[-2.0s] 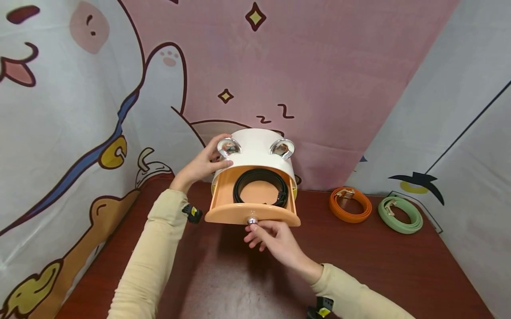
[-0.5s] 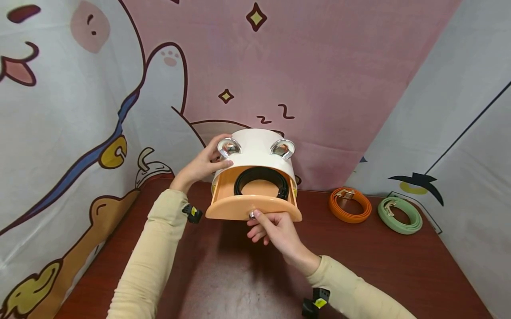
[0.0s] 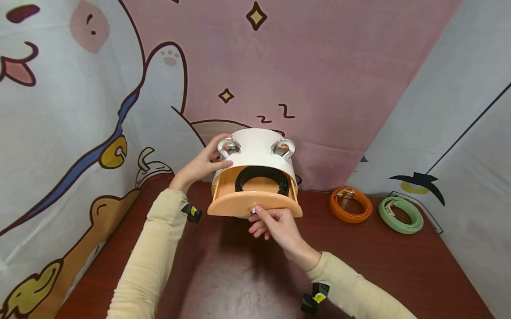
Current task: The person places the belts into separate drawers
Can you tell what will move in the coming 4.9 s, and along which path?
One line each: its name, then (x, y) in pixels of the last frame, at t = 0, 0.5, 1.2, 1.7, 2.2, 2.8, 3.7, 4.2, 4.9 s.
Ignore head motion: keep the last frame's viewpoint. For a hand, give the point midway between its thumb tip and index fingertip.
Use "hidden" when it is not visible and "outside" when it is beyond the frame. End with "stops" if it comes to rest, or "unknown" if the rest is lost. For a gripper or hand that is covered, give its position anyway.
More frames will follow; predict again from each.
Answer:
peach drawer with silver knob: (255, 201) (255, 197) (255, 194) (255, 192) (254, 189) (253, 186) (254, 181) stops
right hand: (258, 215) (258, 210) (258, 204) (258, 202) (257, 199) (256, 195) (257, 188) (257, 184) (258, 183)

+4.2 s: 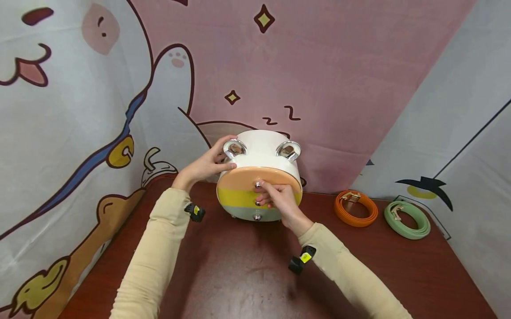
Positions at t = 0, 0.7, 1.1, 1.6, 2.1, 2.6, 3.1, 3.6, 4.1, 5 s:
yellow drawer with silver knob: (252, 198) (252, 198) (252, 198) (252, 198) (252, 198) (252, 198) (258, 196) (256, 200) (257, 203) (260, 209)
right hand: (262, 186) (263, 185) (263, 188) (264, 205) (262, 209) (260, 203) (260, 203) (259, 208) (260, 210) (261, 218)

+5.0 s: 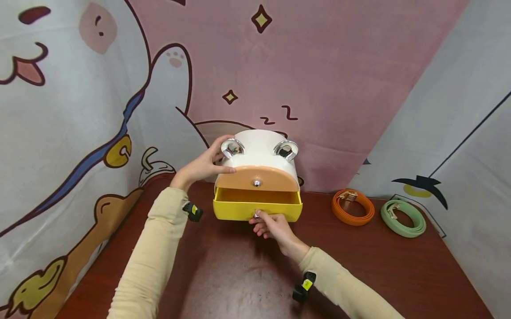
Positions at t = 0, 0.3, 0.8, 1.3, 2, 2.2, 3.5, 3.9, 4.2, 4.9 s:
yellow drawer with silver knob: (257, 206) (257, 207) (257, 209) (258, 209) (257, 211) (258, 213) (256, 217) stops
right hand: (258, 217) (258, 219) (258, 222) (258, 224) (258, 227) (259, 229) (256, 239) (254, 240) (254, 243) (255, 245)

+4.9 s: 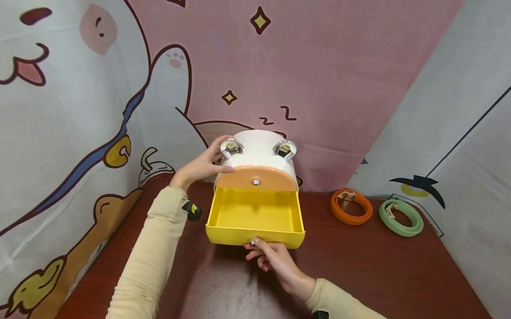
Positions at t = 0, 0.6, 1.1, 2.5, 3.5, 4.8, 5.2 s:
right hand: (254, 244) (262, 258) (274, 264) (321, 243) (351, 221) (377, 210) (377, 207)

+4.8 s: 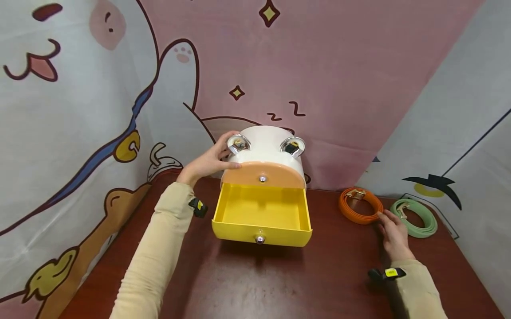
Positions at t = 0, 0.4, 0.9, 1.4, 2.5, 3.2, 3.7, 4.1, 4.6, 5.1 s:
coiled orange belt: (361, 205) (361, 205) (356, 205) (348, 214) (345, 226) (345, 224) (346, 222) (347, 219) (348, 216) (345, 210)
right hand: (388, 210) (388, 207) (382, 206) (370, 209) (363, 210) (364, 208) (367, 206) (367, 204) (367, 200) (365, 192)

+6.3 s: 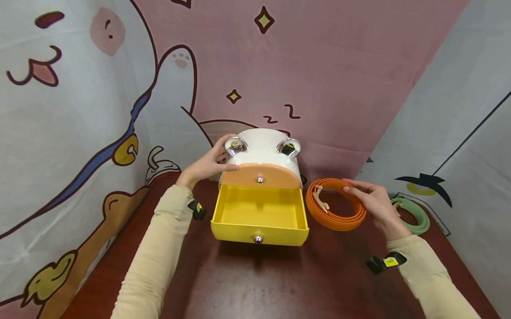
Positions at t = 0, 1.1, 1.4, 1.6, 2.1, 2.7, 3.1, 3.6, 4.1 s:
coiled orange belt: (336, 205) (312, 210) (305, 210) (302, 209) (291, 209) (279, 207) (269, 208) (266, 207) (266, 210)
right hand: (351, 183) (326, 189) (321, 190) (317, 191) (307, 192) (299, 192) (290, 194) (289, 194) (285, 195)

